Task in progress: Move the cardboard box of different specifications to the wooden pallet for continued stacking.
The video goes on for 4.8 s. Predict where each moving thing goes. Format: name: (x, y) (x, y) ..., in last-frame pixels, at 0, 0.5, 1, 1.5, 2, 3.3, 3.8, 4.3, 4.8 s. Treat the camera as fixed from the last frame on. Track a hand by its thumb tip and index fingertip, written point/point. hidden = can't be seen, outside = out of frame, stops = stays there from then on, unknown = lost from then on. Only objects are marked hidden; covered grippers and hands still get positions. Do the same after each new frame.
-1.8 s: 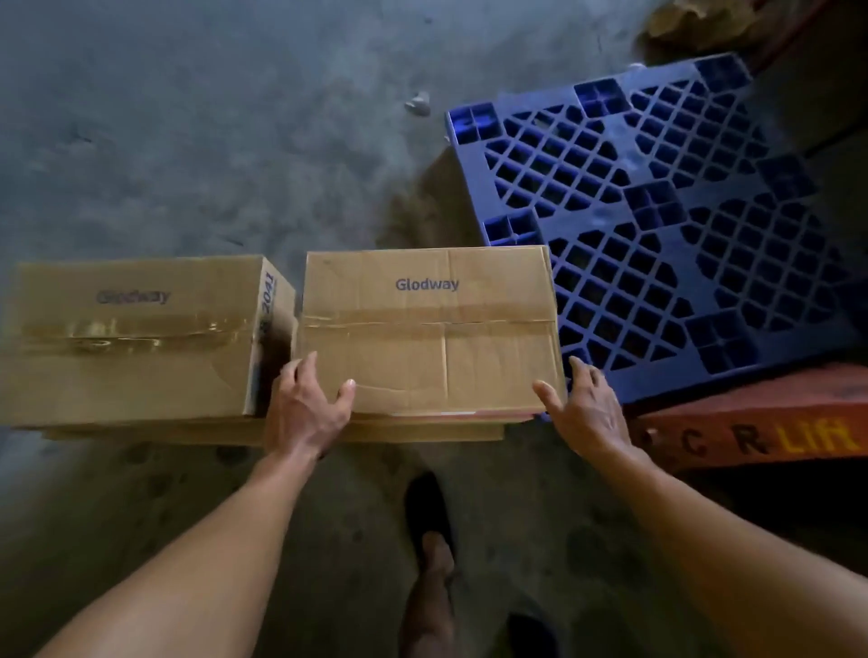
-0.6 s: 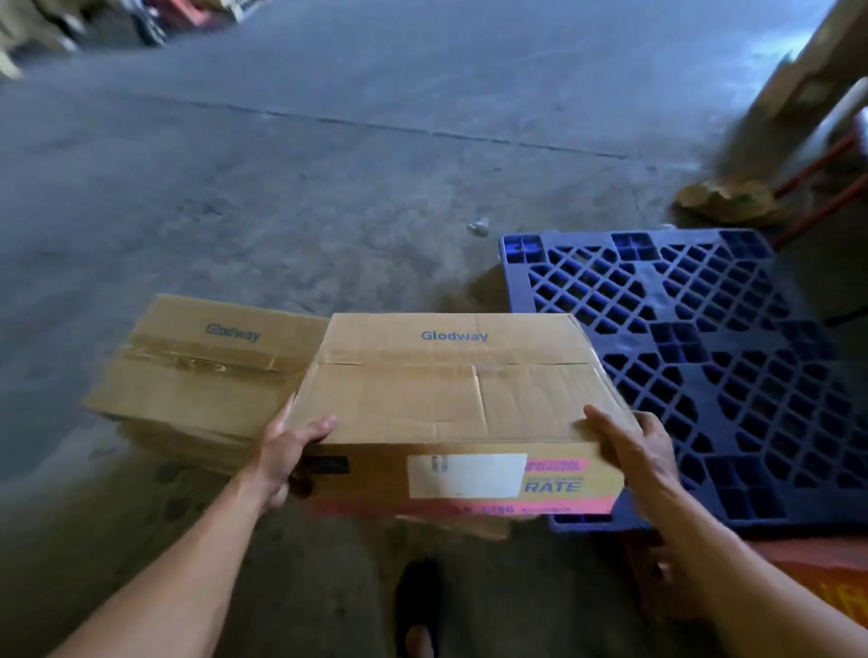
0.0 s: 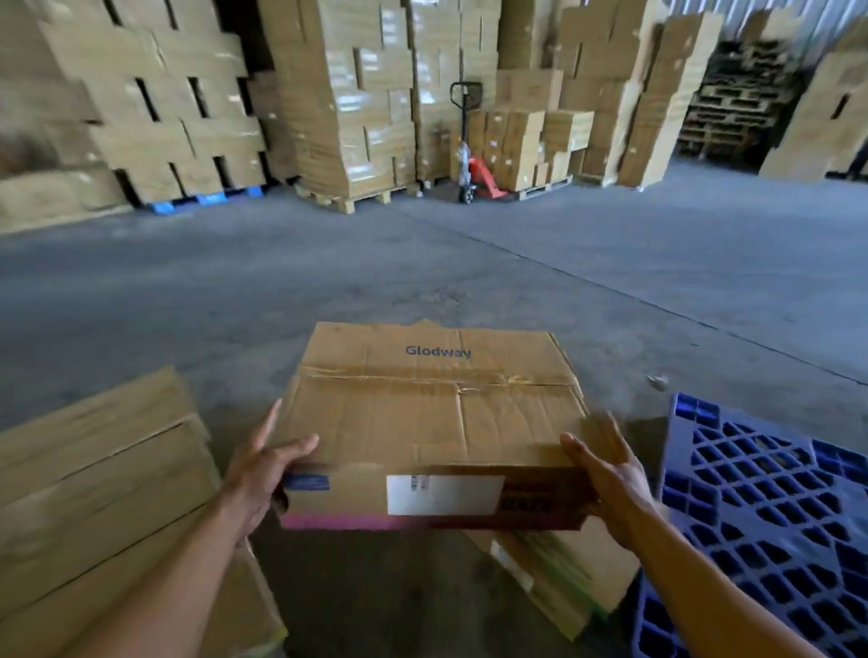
Glodway cardboard box with pink stripe: (437, 421) (14, 515) outside outside outside outside stops
left hand: (322, 439)/(285, 397) outside outside outside outside outside outside (248, 418)/(251, 379) (479, 389)/(468, 370)
right hand: (565, 440)/(597, 415) (157, 504)/(233, 446) outside/(17, 407) outside/(28, 347) (5, 408)/(56, 386) outside/(47, 404) (90, 445)/(156, 421) (489, 491)/(526, 484) (630, 446)/(668, 451)

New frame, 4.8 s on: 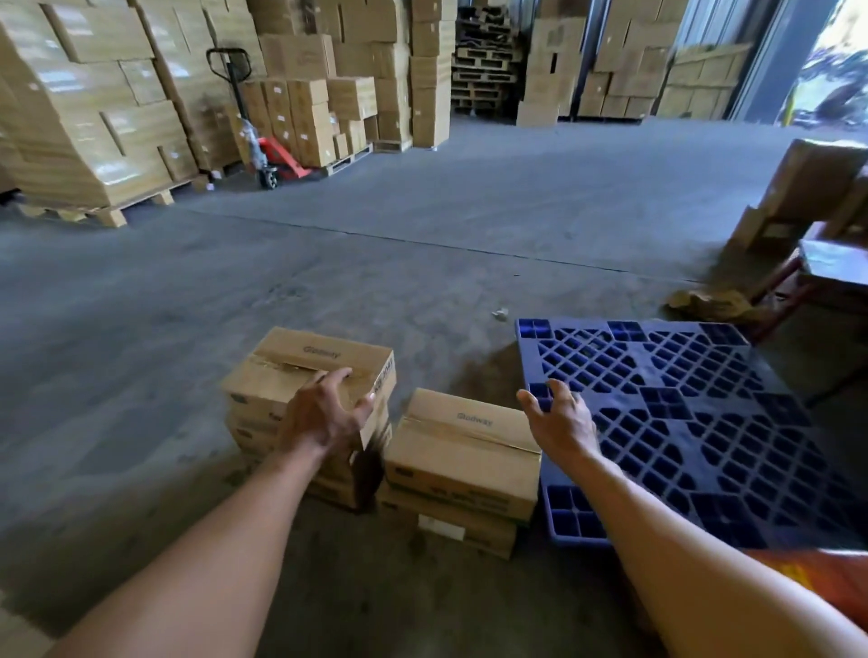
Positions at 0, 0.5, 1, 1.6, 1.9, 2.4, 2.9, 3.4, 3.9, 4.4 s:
Glodway cardboard box with blue stripe and torn white label: (309, 377) (309, 377) (309, 377) (304, 362) (253, 334) (46, 364) outside outside outside outside
left hand: (372, 395)/(350, 376) (303, 352)/(293, 341) (255, 372)/(241, 357) (236, 357)/(229, 360) (171, 345)/(142, 339) outside outside outside outside outside
right hand: (522, 389)/(548, 380) (391, 357)/(414, 352) (335, 380)/(371, 387) (333, 354)/(360, 356) (297, 318)/(321, 311) (139, 321)/(154, 308) outside/(14, 377) outside/(4, 415) outside outside

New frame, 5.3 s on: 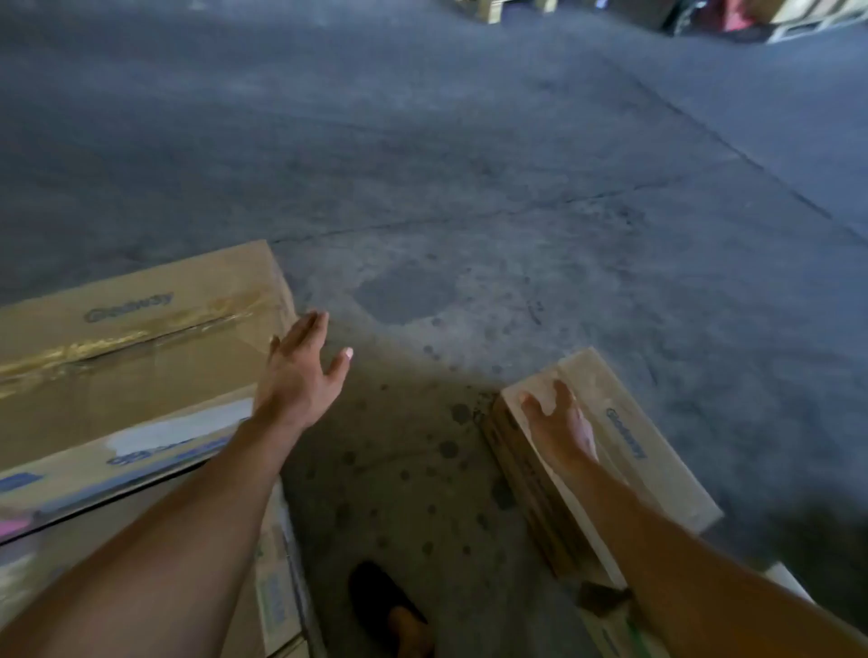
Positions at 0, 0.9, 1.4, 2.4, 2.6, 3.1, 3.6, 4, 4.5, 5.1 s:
Glodway cardboard box with blue stripe: (610, 454) (610, 454) (612, 433) (802, 597) hidden hidden hidden outside outside outside
left hand: (345, 351)/(320, 315) (531, 393)/(516, 357) (558, 384)/(536, 375) outside/(253, 444) unknown
right hand: (527, 389)/(553, 375) (627, 529)/(653, 563) (661, 529)/(678, 561) outside outside unknown

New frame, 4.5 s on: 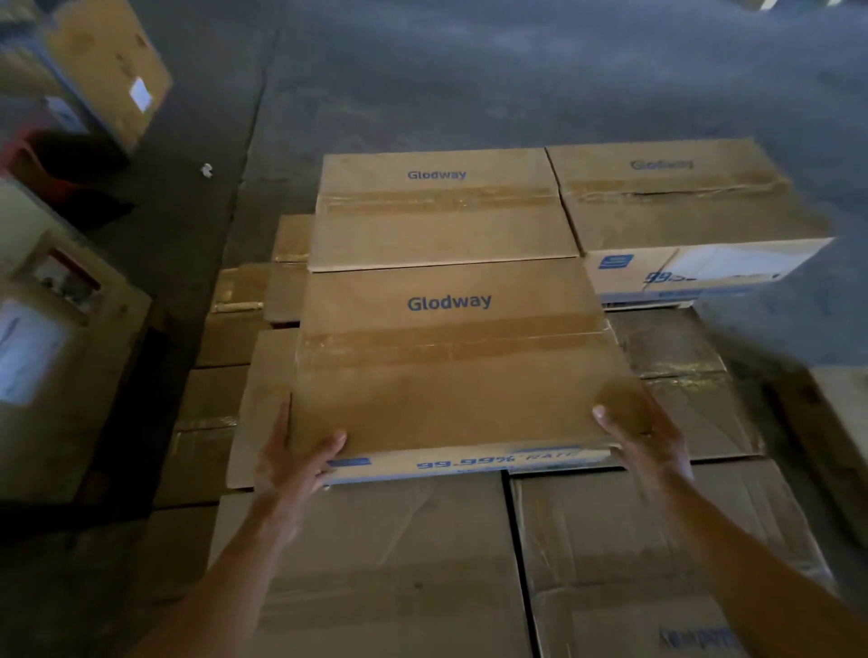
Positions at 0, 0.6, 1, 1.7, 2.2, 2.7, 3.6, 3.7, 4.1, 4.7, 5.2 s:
Glodway cardboard box with blue stripe: (454, 366) (448, 365) (421, 365) stops
Glodway cardboard box with brown stripe: (834, 434) (834, 434) (834, 434) (834, 434) (834, 434) (834, 434) outside outside outside outside outside
left hand: (350, 437)/(289, 396) (356, 432)/(299, 391) (782, 460)/(711, 397) outside outside (867, 397)/(855, 373) outside outside outside outside (829, 455)/(744, 413)
right hand: (589, 411)/(624, 379) (609, 413)/(647, 384) outside unknown

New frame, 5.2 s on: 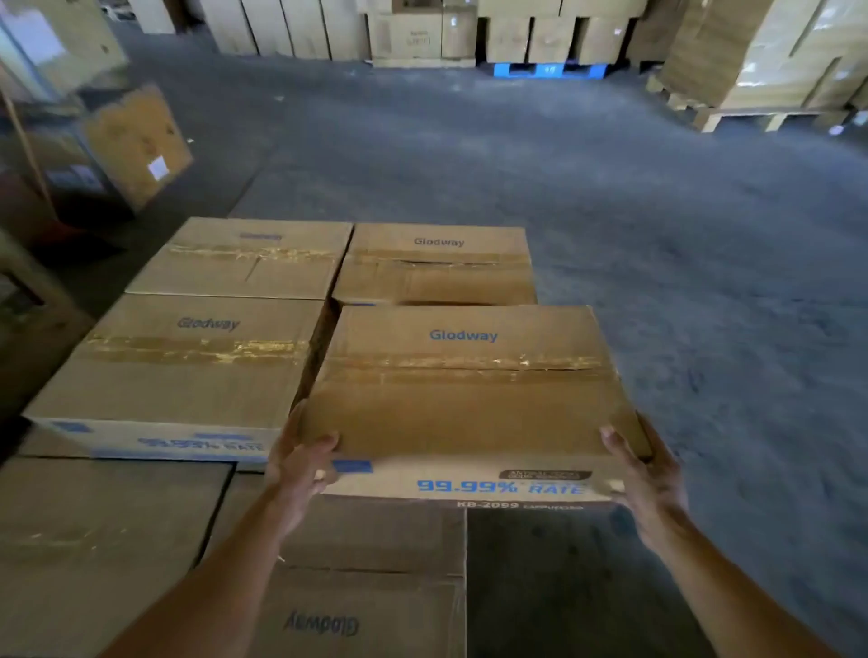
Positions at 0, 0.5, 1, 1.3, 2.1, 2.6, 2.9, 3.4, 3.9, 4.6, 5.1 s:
Glodway cardboard box with brown stripe: (464, 400) (436, 390) (428, 364) (431, 362) (435, 401) stops
left hand: (341, 434)/(310, 402) (331, 431)/(300, 416) (325, 415)/(282, 434) (326, 403)/(290, 408) (829, 549)/(802, 452) outside outside outside outside outside outside
right hand: (600, 426)/(622, 406) (545, 427)/(572, 410) (532, 419)/(554, 398) (533, 409)/(559, 393) outside unknown

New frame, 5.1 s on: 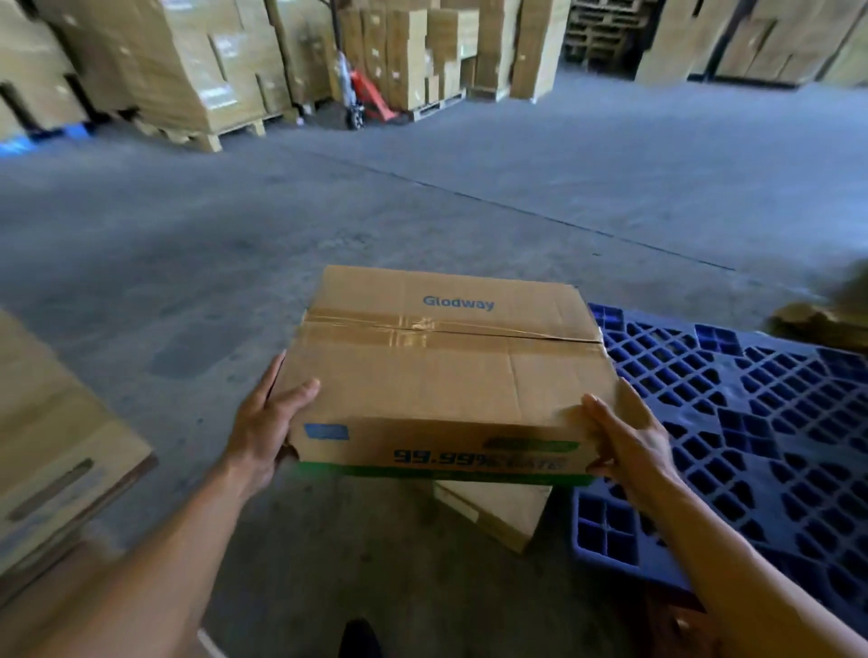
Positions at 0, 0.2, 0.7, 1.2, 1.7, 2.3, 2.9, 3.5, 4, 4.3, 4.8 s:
Glodway cardboard box with green stripe: (448, 373) (380, 366) outside outside outside outside outside outside outside hidden hidden
left hand: (320, 382)/(291, 351) (182, 425)/(132, 374) unknown
right hand: (585, 400)/(611, 384) (543, 409)/(575, 372) outside/(57, 601) outside outside outside outside outside outside/(205, 563) (514, 422)/(571, 371) (549, 376)/(584, 376)

